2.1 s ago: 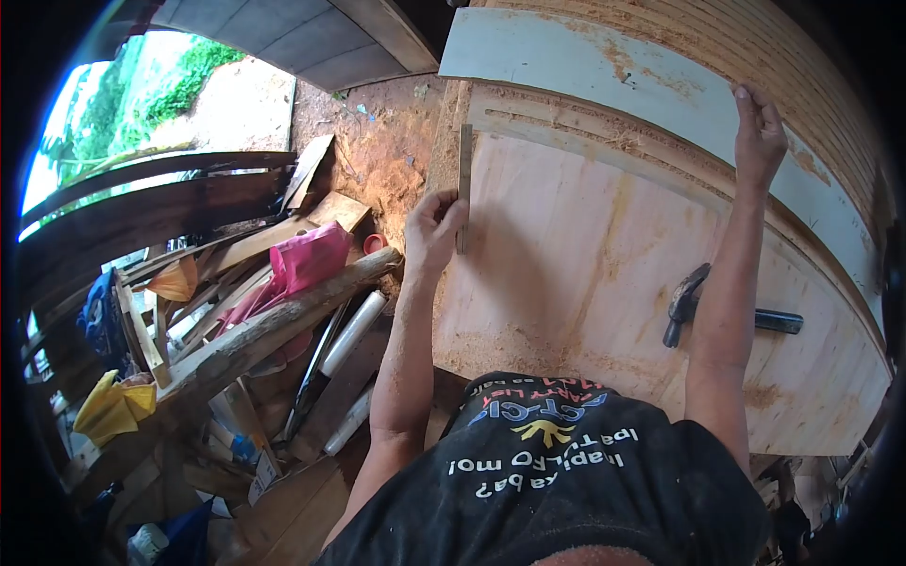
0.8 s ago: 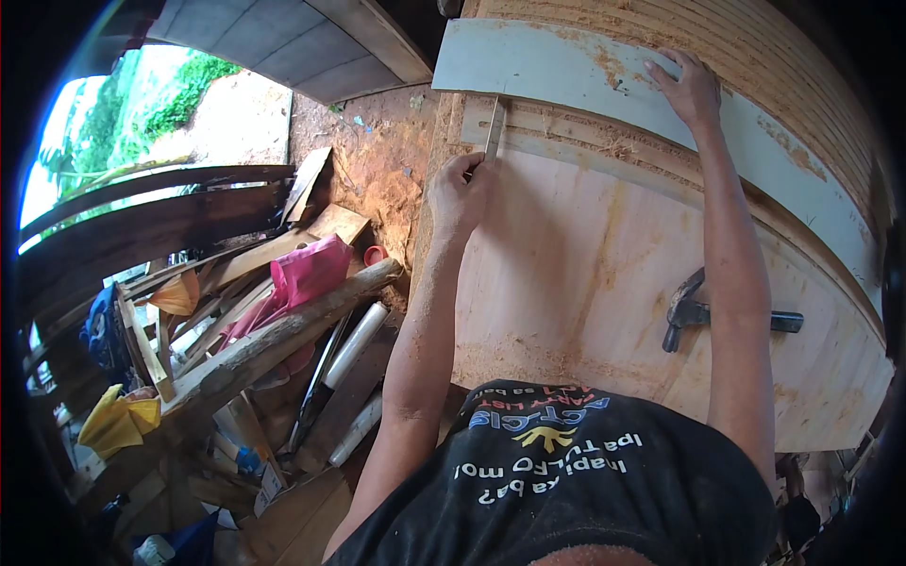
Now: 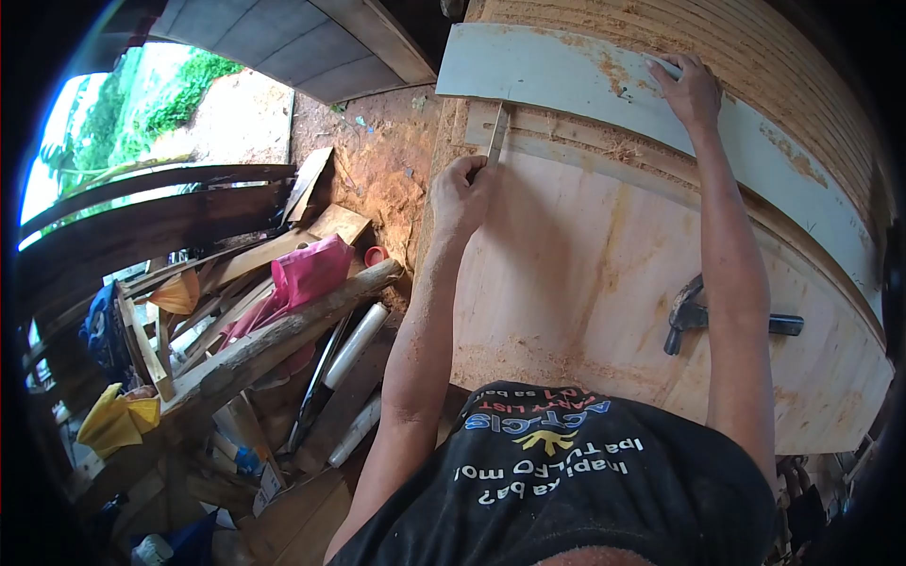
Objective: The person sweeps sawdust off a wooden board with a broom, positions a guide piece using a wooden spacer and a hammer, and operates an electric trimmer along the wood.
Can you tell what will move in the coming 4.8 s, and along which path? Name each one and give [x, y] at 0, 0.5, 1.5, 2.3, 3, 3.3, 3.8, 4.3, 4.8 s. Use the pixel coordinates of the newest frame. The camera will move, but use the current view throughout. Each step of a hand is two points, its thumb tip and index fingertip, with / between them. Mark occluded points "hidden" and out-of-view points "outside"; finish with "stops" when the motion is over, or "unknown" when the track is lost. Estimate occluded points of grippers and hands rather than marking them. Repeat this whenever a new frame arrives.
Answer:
thin wooden spacer strip: [494, 157] [493, 158] [490, 171] [488, 170] [489, 166] [492, 169] [491, 168] [491, 169] [443, 152]
long white guide board: [713, 125] [717, 130] [715, 142] [715, 146] [714, 146] [714, 147] [713, 149] [715, 147] [773, 164]
left hand: [489, 169]/[484, 165] [487, 172]/[482, 166] [481, 190]/[478, 181] [484, 190]/[479, 182] [484, 190]/[483, 184] [485, 188]/[483, 181] [483, 188]/[480, 182] [483, 189]/[480, 180] [442, 173]/[438, 167]
right hand: [647, 64]/[664, 58] [647, 67]/[665, 60] [647, 79]/[663, 70] [637, 88]/[659, 66] [651, 157]/[641, 65] [651, 158]/[642, 67] [650, 160]/[643, 69] [651, 157]/[641, 67] [715, 185]/[722, 161]

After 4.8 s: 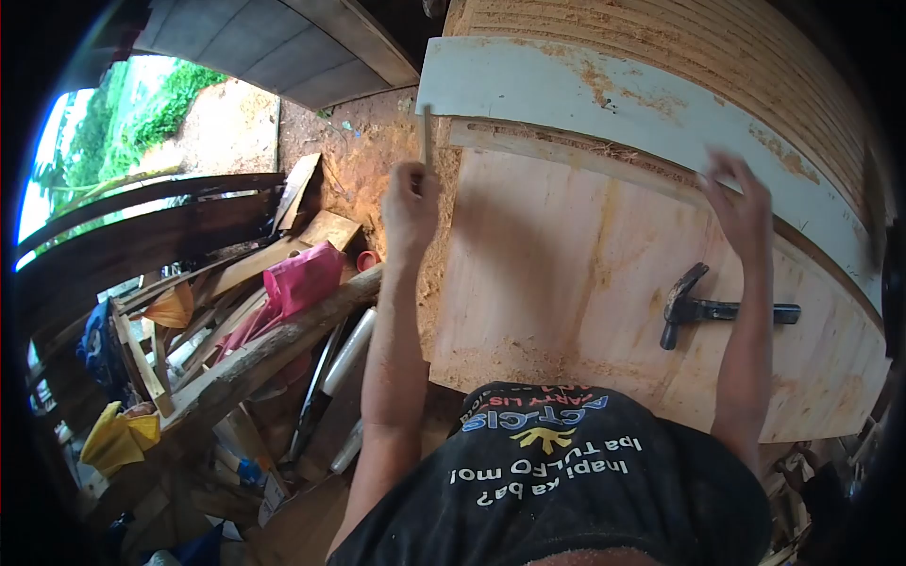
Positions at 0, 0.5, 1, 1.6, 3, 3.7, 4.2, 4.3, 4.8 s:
thin wooden spacer strip: [428, 156] [544, 198] [563, 246] [563, 250] [816, 467] [855, 415] [858, 407] [860, 399] [858, 408]
black-handled claw hammer: [726, 311] [731, 316] [732, 323] [666, 406] [822, 454] [850, 412] [851, 405] stops
left hand: [428, 176]/[424, 171] [523, 214]/[524, 207] [549, 255]/[546, 244] [541, 259]/[542, 253] [811, 470]/[817, 460] [852, 414]/[858, 412] [855, 409]/[859, 406] [857, 403]/[861, 399] [856, 414]/[857, 410]
right hand: [706, 178]/[712, 152] [723, 328]/[741, 301] [726, 327]/[744, 312] [637, 459]/[655, 446] [811, 473]/[815, 467] [809, 476]/[810, 473] [839, 452]/[840, 449] [847, 450]/[847, 446] unknown

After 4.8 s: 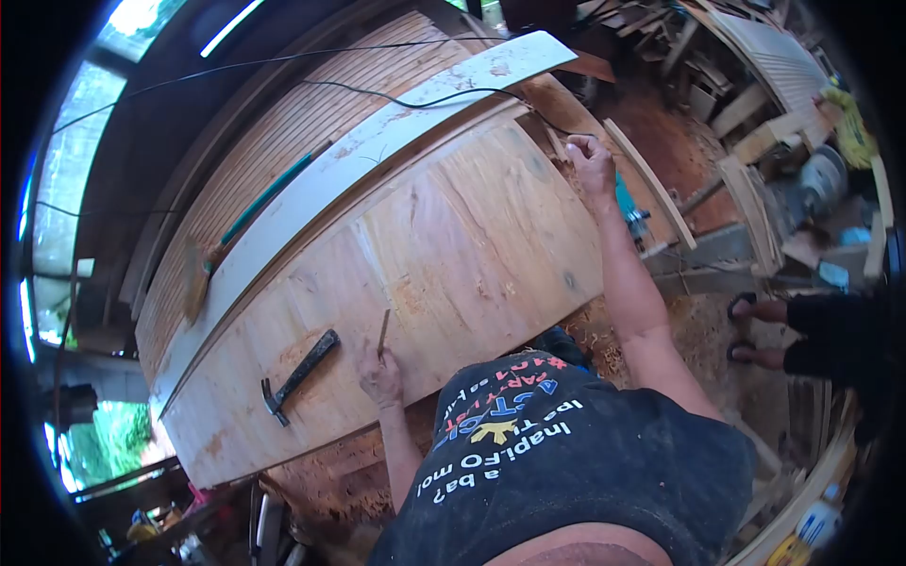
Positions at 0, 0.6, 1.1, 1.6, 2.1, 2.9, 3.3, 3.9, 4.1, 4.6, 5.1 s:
thin wooden spacer strip: [382, 337] [389, 347] [385, 339] [475, 170] [506, 151] [500, 155] [499, 149] [487, 141] [496, 142] [522, 102] [509, 150]
long white guide board: [280, 226] [280, 226] [280, 226] [280, 226] [313, 170] [326, 158] stops
black power cord: [450, 96] [422, 109] [427, 128] [425, 116] [428, 125] [425, 126] [429, 125] [431, 125] [431, 124] [429, 139] [437, 130]
left hand: [384, 349]/[377, 345] [396, 354]/[378, 348] [391, 342]/[384, 342] [463, 174]/[464, 153] [496, 159]/[495, 137] [489, 158]/[487, 149] [493, 152]/[487, 140] [487, 128]/[494, 134] [497, 129]/[501, 134] [518, 184]/[516, 179] [453, 163]/[425, 142]
right hand: [568, 146]/[570, 139] [530, 109]/[531, 105] [532, 146]/[533, 149] [517, 101]/[521, 103] [534, 67]/[538, 77] [536, 75]/[540, 77] [547, 87]/[548, 87] [518, 138]/[520, 133] [516, 157]/[516, 150] [516, 123]/[515, 123] [513, 153]/[518, 156]

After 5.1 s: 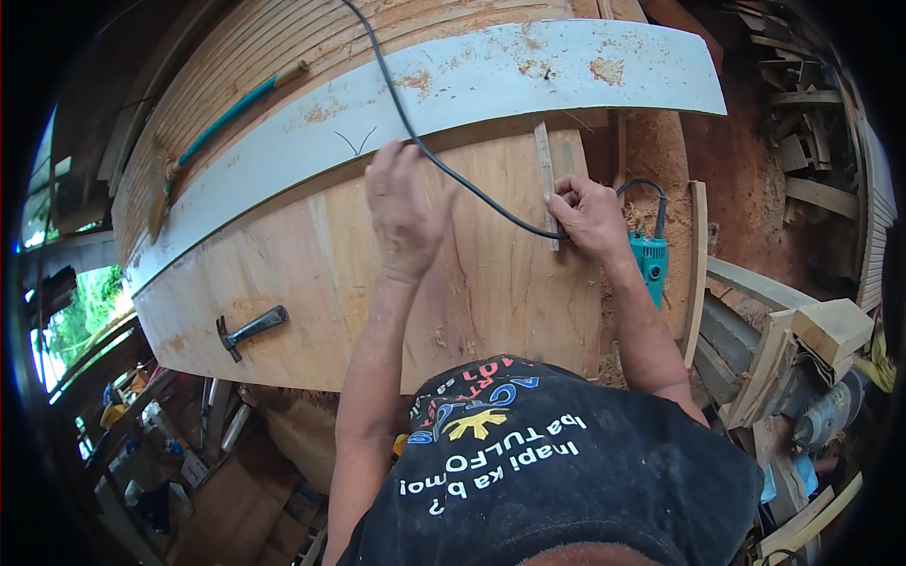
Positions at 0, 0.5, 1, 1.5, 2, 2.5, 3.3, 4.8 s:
thin wooden spacer strip: [548, 185] [547, 184] [546, 181] [545, 180] [544, 170] stops
long white guide board: [255, 167] [264, 160] [272, 153] [270, 155] [276, 147] [275, 150] [272, 151] [269, 155]
left hand: [453, 189]/[417, 149] [451, 131]/[418, 55] [427, 137]/[434, 46] [424, 133]/[433, 47] [423, 123]/[425, 45] [424, 121]/[423, 46] [424, 122]/[422, 44] [428, 125]/[431, 44]
right hand: [550, 198]/[557, 196] [549, 196]/[554, 184] [547, 195]/[552, 185] [549, 194]/[553, 186] [547, 185]/[550, 176] stops

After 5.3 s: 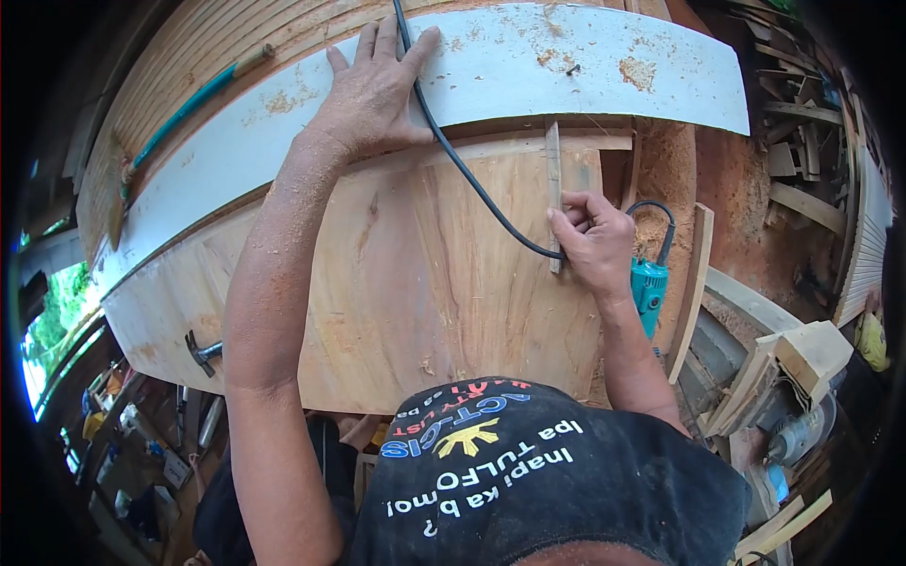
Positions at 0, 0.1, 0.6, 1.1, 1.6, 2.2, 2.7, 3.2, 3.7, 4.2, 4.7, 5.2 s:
thin wooden spacer strip: [553, 195] [554, 195] [555, 196] [555, 197] [568, 186] [541, 225] [423, 322] [413, 296] [426, 299] stops
long white guide board: [228, 154] [228, 153] [228, 156] [219, 160] [210, 164] stops
black-handled claw hammer: [218, 348] [218, 348] [218, 348] [218, 348] [218, 348] [218, 348] [218, 348] [218, 348] [224, 379] [385, 532] [677, 333] [650, 221]
right hand: [555, 213]/[563, 206] [555, 213]/[563, 206] [554, 213]/[563, 205] [554, 213]/[561, 206] [560, 206]/[565, 193] [525, 274]/[523, 256] [442, 363]/[438, 348] [431, 315]/[426, 299] [469, 305]/[462, 288] [428, 382]/[433, 312] [651, 289]/[680, 232] [640, 165]/[664, 109]

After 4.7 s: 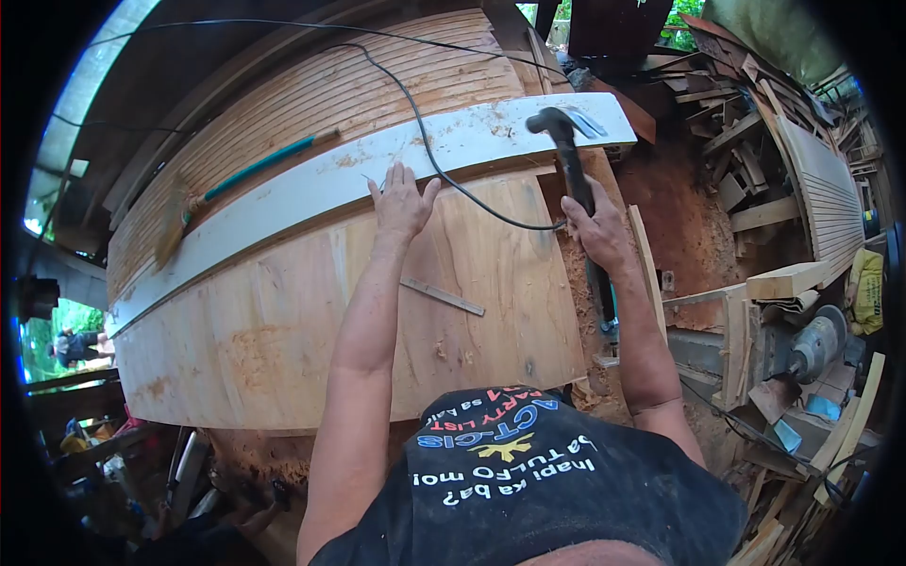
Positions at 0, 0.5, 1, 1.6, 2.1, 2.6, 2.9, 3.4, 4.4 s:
thin wooden spacer strip: [440, 296] [440, 296] [440, 296] [390, 301] [306, 475] [346, 505] [283, 489] [235, 490] [136, 435]
black-handled claw hammer: [579, 198] [554, 174] [557, 176] [495, 327] [479, 329] [457, 312] [300, 343] [191, 373] [195, 363]
left hand: [437, 182]/[406, 167] [442, 187]/[405, 166] [434, 185]/[406, 171] [377, 319]/[371, 316] [312, 492]/[318, 489] [342, 513]/[341, 509] [275, 496]/[280, 491] [225, 494]/[231, 491] [132, 442]/[131, 436]
right hand: [565, 201]/[577, 177] [543, 153]/[550, 127] [542, 170]/[547, 143] [478, 332]/[482, 320] [462, 310]/[473, 311] [436, 285]/[445, 287] [291, 325]/[296, 320] [189, 371]/[193, 360] [191, 352]/[194, 339]

